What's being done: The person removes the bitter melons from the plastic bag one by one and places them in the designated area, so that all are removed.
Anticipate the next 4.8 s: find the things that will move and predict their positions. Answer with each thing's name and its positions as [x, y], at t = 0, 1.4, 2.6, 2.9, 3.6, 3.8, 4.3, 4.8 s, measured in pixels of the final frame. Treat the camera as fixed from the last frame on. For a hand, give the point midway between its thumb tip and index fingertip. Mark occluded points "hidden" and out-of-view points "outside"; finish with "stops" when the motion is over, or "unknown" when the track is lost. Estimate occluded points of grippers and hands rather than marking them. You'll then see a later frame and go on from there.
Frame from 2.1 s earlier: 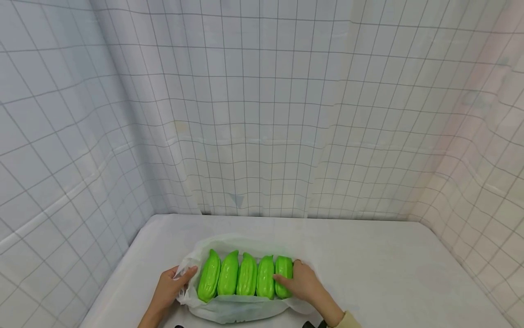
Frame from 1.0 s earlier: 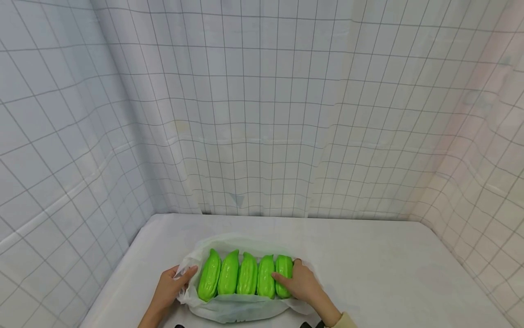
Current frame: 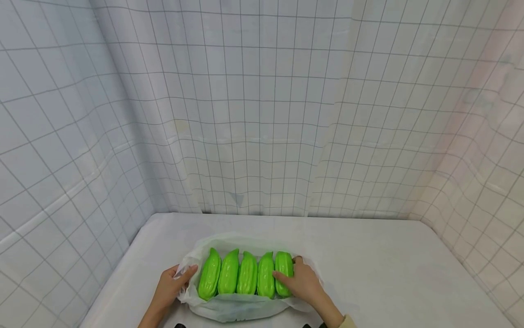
green bitter melon: [283, 273] [282, 265] [292, 257] [300, 255] [318, 248] [323, 248] [330, 250] [334, 252]
right hand: [275, 266] [273, 260] [284, 252] [291, 248] [310, 242] [314, 242] [323, 244] [327, 249]

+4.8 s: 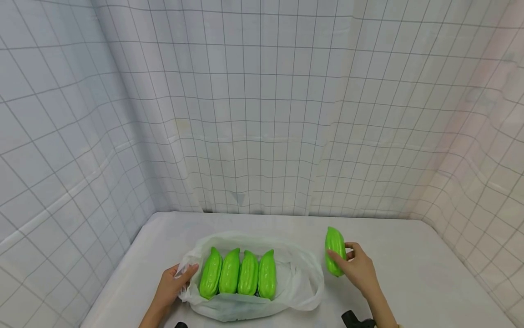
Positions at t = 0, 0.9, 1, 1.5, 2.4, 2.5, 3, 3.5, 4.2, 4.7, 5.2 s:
green bitter melon: [335, 251] [336, 261] [336, 263] [336, 266] stops
right hand: [328, 248] [328, 258] [329, 259] [328, 262] [326, 263] [326, 263] [326, 263] [327, 264] [329, 264] [331, 260] [331, 255]

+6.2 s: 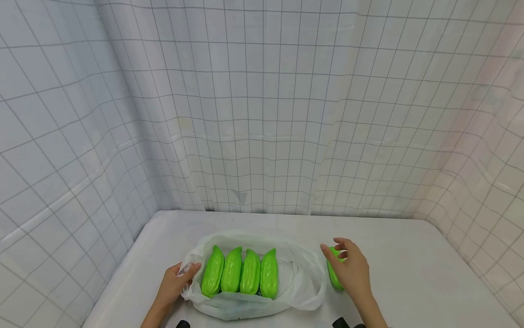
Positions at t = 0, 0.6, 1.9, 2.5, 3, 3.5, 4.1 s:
right hand: [319, 243] [305, 246] [272, 252] [264, 257] [260, 261] stops

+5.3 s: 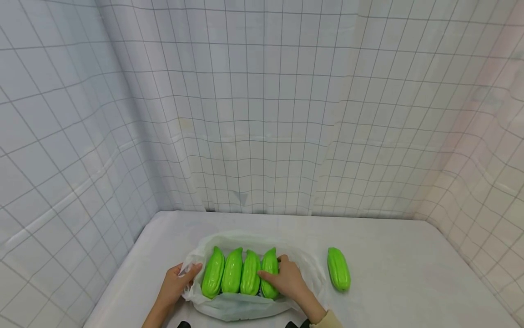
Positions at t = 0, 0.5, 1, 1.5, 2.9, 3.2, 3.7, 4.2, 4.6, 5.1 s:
green bitter melon: [269, 273] [269, 272] [269, 269] [269, 268] [277, 259] [282, 257] [291, 254] [299, 251] [305, 250] [312, 248]
right hand: [260, 267] [260, 263] [260, 259] [260, 257] [267, 249] [274, 246] [283, 244] [291, 243] [296, 242] [303, 240]

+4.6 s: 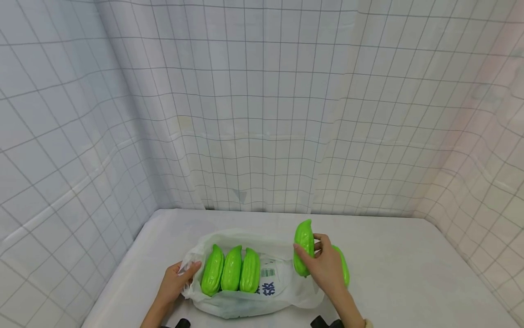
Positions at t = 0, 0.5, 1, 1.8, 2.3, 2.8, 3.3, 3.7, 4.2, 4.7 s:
green bitter melon: [304, 248] [311, 246] [315, 245] [327, 243] [335, 243] [343, 245] [348, 247] [351, 250] [353, 252] [354, 256]
right hand: [295, 240] [302, 238] [307, 238] [319, 236] [327, 235] [335, 237] [340, 240] [343, 242] [345, 245] [346, 248]

